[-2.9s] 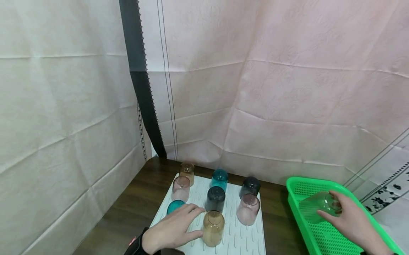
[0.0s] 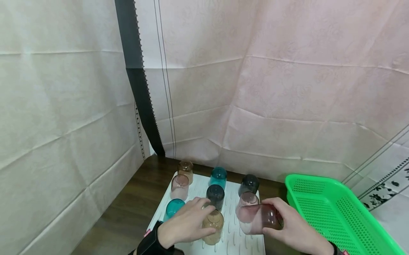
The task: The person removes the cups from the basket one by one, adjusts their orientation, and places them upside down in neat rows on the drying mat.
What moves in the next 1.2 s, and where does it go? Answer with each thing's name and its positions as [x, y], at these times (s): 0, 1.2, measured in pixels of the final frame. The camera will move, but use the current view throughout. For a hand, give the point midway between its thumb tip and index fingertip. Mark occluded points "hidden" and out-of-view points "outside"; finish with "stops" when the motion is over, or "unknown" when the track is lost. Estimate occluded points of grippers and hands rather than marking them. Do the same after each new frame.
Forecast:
translucent pink cup: [259, 219] [248, 237]
left hand: [216, 220] [202, 214]
right hand: [258, 216] [242, 232]

